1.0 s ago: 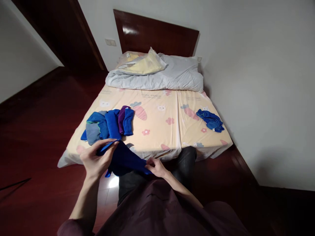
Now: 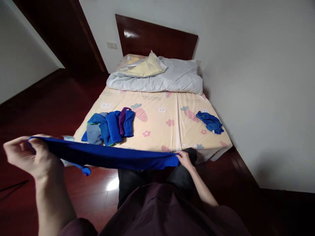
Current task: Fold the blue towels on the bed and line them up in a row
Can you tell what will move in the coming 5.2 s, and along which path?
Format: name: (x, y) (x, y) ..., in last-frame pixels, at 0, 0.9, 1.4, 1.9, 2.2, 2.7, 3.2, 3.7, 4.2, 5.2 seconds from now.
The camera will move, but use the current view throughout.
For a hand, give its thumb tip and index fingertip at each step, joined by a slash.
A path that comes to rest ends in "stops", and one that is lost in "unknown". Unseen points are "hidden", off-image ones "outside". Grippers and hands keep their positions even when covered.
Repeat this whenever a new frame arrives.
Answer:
blue towel: (113, 157) (165, 138) (173, 130) (172, 117) (170, 127) (169, 131) (168, 132) (168, 132) (167, 133) (174, 133)
left hand: (47, 129)/(31, 141) (105, 131)/(103, 130) (128, 111)/(127, 112) (130, 118)/(132, 117) (136, 138)/(139, 139) (135, 146)/(136, 146) (150, 134)/(152, 132) (152, 137)/(153, 131) (152, 137)/(153, 131) (160, 132)/(159, 127)
right hand: (176, 155)/(175, 155) (222, 132)/(222, 132) (220, 118)/(219, 118) (214, 119)/(212, 119) (206, 134)/(205, 134) (205, 144)/(203, 143) (183, 131)/(180, 126) (158, 135)/(155, 130) (192, 134)/(191, 131) (196, 135)/(195, 131)

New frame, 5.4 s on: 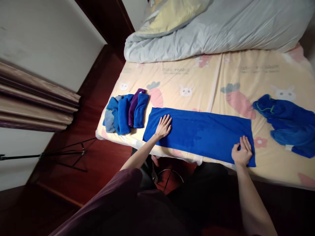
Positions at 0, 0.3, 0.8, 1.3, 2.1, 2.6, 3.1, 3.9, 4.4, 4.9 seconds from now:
blue towel: (198, 132) (197, 132) (195, 132) (190, 130) (186, 130) (186, 130) (188, 129) (188, 136) (189, 135) (189, 133)
left hand: (170, 126)/(171, 118) (158, 114)/(155, 108) (152, 106)/(154, 105) (158, 115)/(157, 107) (158, 115)/(157, 107) (158, 116)/(157, 109) (153, 137)/(152, 127) (146, 153)/(147, 142) (158, 137)/(161, 134) (194, 124)/(199, 120)
right hand: (238, 144)/(239, 136) (238, 144)/(239, 136) (238, 144)/(239, 136) (238, 144)/(238, 136) (237, 127)/(243, 120) (231, 126)/(238, 119) (246, 156)/(250, 147) (187, 157)/(187, 157) (190, 153)/(189, 153) (191, 151)/(187, 148)

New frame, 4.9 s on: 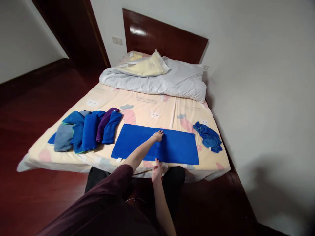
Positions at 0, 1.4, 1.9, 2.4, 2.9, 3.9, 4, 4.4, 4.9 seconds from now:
blue towel: (157, 144) (160, 144) (160, 138) (153, 133) (143, 145) (141, 131) (141, 137) (141, 145) (140, 148)
left hand: (161, 138)/(164, 135) (166, 122)/(167, 121) (153, 106)/(153, 106) (125, 100)/(127, 98) (97, 122)/(108, 116) (113, 136)/(116, 134) (116, 146)/(118, 144) (120, 159)/(119, 155) (119, 163)/(117, 161)
right hand: (159, 159)/(156, 158) (164, 162)/(161, 163) (186, 150)/(184, 147) (187, 129)/(192, 124) (179, 147)/(184, 139) (163, 145)/(165, 142) (160, 153)/(162, 150) (156, 162)/(160, 162) (154, 167)/(158, 167)

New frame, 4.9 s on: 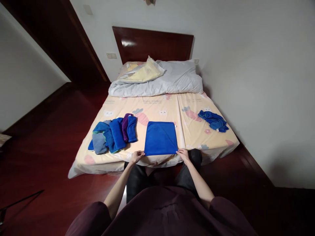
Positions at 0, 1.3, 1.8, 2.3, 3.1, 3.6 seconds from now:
left hand: (148, 154)/(144, 154) (149, 125)/(150, 125) (149, 122)/(150, 123) (147, 123)/(149, 124) (156, 126)/(153, 121) (156, 143)/(154, 137)
right hand: (176, 151)/(178, 152) (171, 125)/(173, 126) unknown

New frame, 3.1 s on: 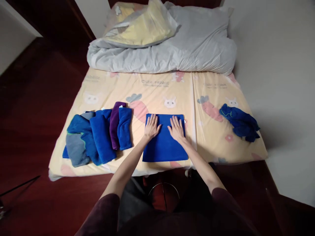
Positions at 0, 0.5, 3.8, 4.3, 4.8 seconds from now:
blue towel: (165, 138) (166, 137) (164, 146) stops
left hand: (159, 125)/(155, 117) (157, 153)/(156, 143) (144, 157)/(143, 158) (142, 160)/(142, 160) (142, 160)/(142, 160)
right hand: (170, 127)/(172, 119) (169, 150)/(169, 141) unknown

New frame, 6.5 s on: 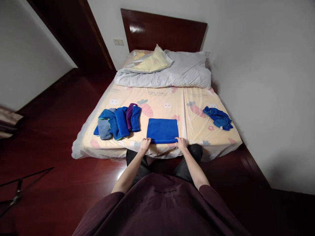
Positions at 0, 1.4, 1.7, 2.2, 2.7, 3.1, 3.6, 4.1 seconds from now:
left hand: (150, 143)/(152, 140) (147, 139)/(147, 141) (147, 140)/(147, 141) (148, 140)/(146, 141) (147, 141)/(149, 139) (150, 145)/(152, 138) (149, 143)/(153, 137) (146, 147)/(151, 141)

